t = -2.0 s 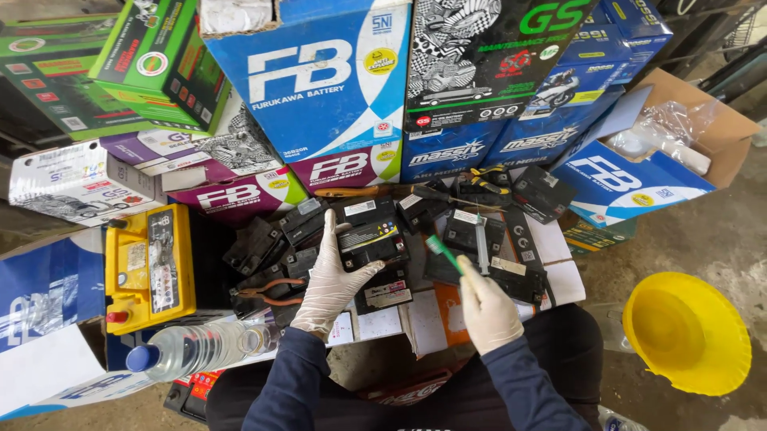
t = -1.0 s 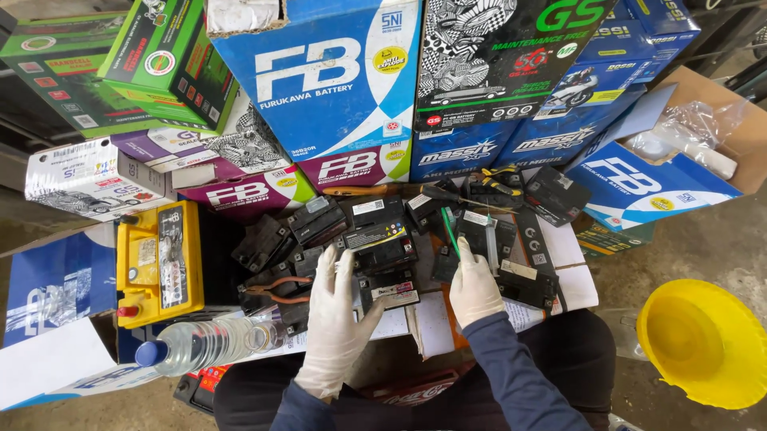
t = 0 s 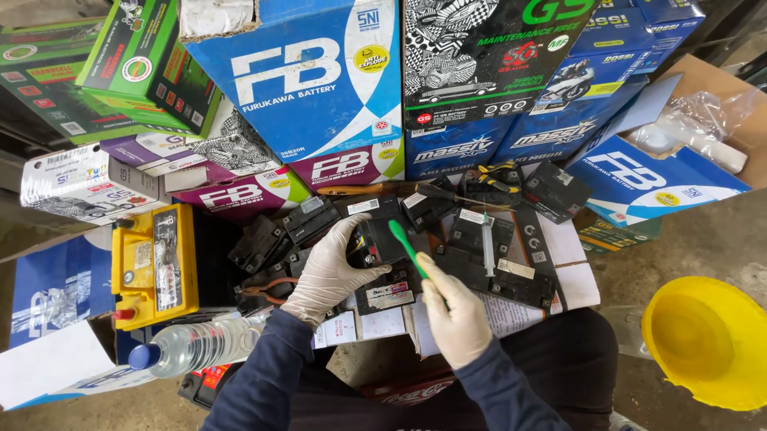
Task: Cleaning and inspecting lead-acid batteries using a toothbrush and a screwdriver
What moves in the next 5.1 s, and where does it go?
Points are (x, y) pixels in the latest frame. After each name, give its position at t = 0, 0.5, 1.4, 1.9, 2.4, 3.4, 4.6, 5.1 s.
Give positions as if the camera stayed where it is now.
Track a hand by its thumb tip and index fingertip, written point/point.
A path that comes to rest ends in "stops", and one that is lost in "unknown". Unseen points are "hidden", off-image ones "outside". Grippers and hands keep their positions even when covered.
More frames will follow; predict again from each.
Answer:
green toothbrush: (413, 256) (390, 260) (405, 266) (408, 264) (398, 283) (410, 250) (396, 257) (400, 255)
right hand: (428, 287)/(422, 257) (404, 288)/(398, 261) (415, 292)/(412, 267) (418, 293)/(415, 267) (407, 312)/(407, 287) (418, 271)/(411, 251) (404, 283)/(397, 262) (410, 280)/(407, 254)

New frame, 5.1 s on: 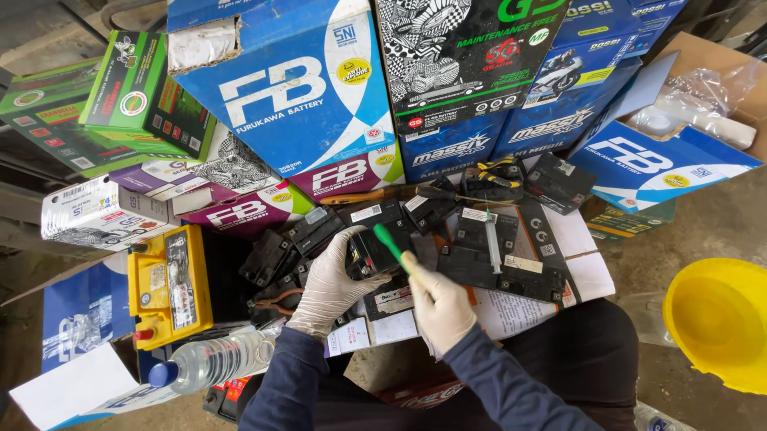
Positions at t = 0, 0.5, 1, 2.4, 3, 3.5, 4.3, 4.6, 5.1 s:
green toothbrush: (399, 256) (408, 244) (422, 279) (422, 268) (434, 252) (424, 251) (398, 267) (433, 257) (437, 265)
right hand: (412, 281)/(406, 255) (420, 267)/(414, 244) (430, 299)/(426, 274) (431, 291)/(429, 269) (445, 274)/(440, 253) (433, 266)/(426, 246) (412, 290)/(407, 264) (444, 282)/(440, 258) (448, 290)/(443, 266)

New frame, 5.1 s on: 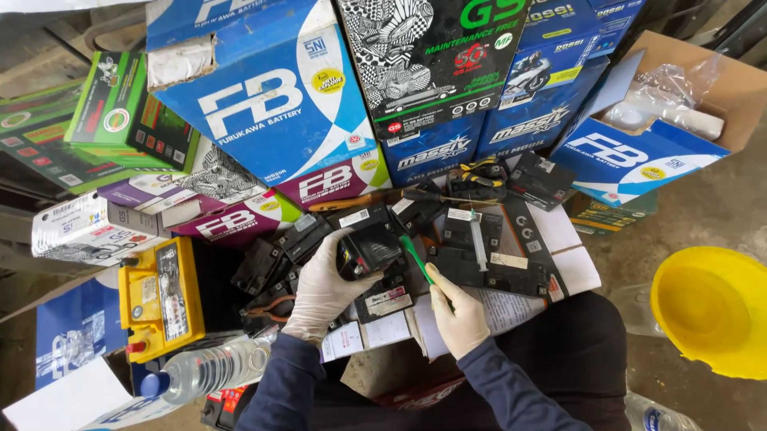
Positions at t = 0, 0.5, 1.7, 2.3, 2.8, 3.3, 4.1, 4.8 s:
green toothbrush: (423, 267) (449, 269) (476, 257) (452, 261) (387, 260) (393, 261) (392, 278) (399, 252)
small black battery with yellow-striped label: (369, 250) (383, 241) (373, 248) (352, 247) (366, 242) stops
left hand: (380, 274)/(352, 231) (401, 264)/(380, 220) (373, 276)/(353, 236) (367, 271)/(344, 227) (384, 262)/(358, 216) (392, 257)/(362, 211) (386, 265)/(355, 212) (386, 270)/(338, 204)
right hand: (435, 290)/(429, 267) (460, 296)/(457, 270) (486, 286)/(486, 260) (463, 289)/(460, 262) (406, 282)/(395, 258) (410, 284)/(402, 259) (412, 299)/(400, 275) (416, 272)/(406, 253)

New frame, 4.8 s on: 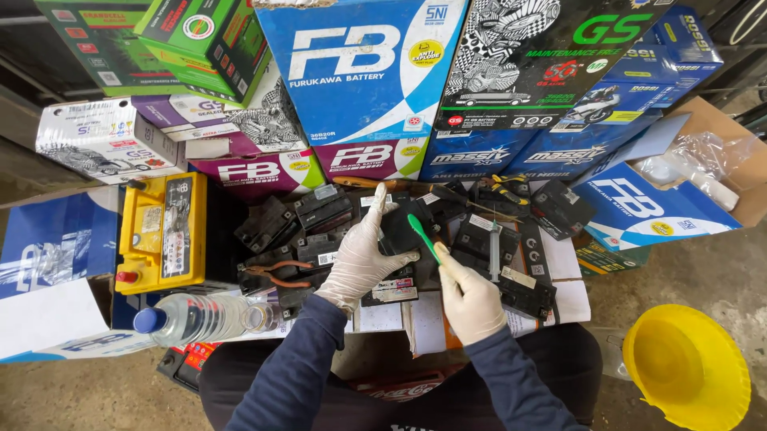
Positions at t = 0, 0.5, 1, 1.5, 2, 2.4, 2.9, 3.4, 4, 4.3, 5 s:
green toothbrush: (431, 247) (414, 245) (405, 244) (427, 231) (406, 251) (405, 265) (438, 256) (405, 252) (419, 241) (422, 234) (405, 244)
right hand: (445, 270)/(439, 249) (431, 268)/(423, 248) (420, 267)/(414, 249) (441, 253)/(436, 233) (422, 274)/(415, 248) (419, 289)/(414, 266) (448, 282)/(450, 256) (419, 274)/(415, 258) (435, 263)/(428, 242) (436, 257)/(430, 235) (419, 268)/(412, 247)

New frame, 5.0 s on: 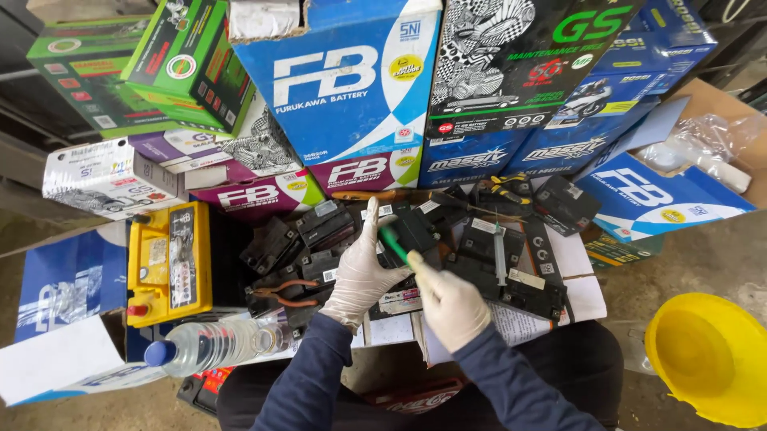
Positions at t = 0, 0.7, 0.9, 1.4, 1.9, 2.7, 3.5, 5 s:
green toothbrush: (404, 256) (427, 262) (418, 269) (436, 256) (419, 257) (429, 240) (435, 237) (429, 247)
right hand: (420, 279)/(412, 259) (443, 287)/(438, 260) (436, 296)/(428, 270) (452, 281)/(444, 257) (438, 281)/(430, 260) (444, 263)/(438, 239) (448, 259)/(444, 240) (443, 272)/(437, 246)

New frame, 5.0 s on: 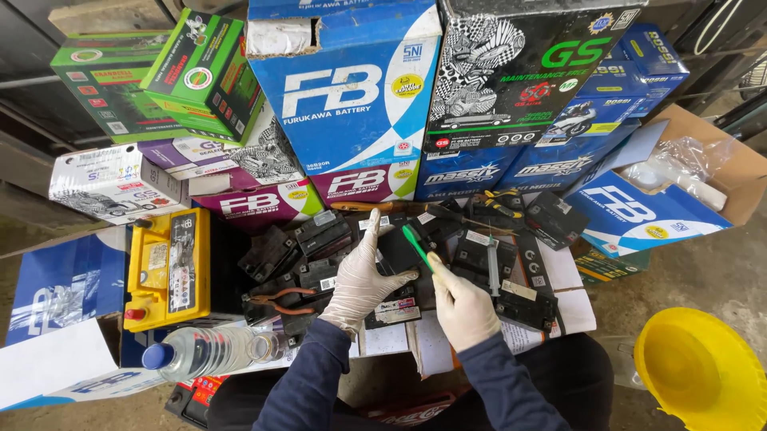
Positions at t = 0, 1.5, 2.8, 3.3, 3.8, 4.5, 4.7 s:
green toothbrush: (424, 256) (436, 259) (427, 237) (430, 242) (436, 241) (426, 244) (449, 235)
right hand: (438, 281)/(433, 255) (451, 281)/(443, 261) (439, 257)/(434, 237) (442, 258)/(437, 242) (447, 262)/(443, 241) (438, 262)/(432, 244) (459, 255)/(453, 235)

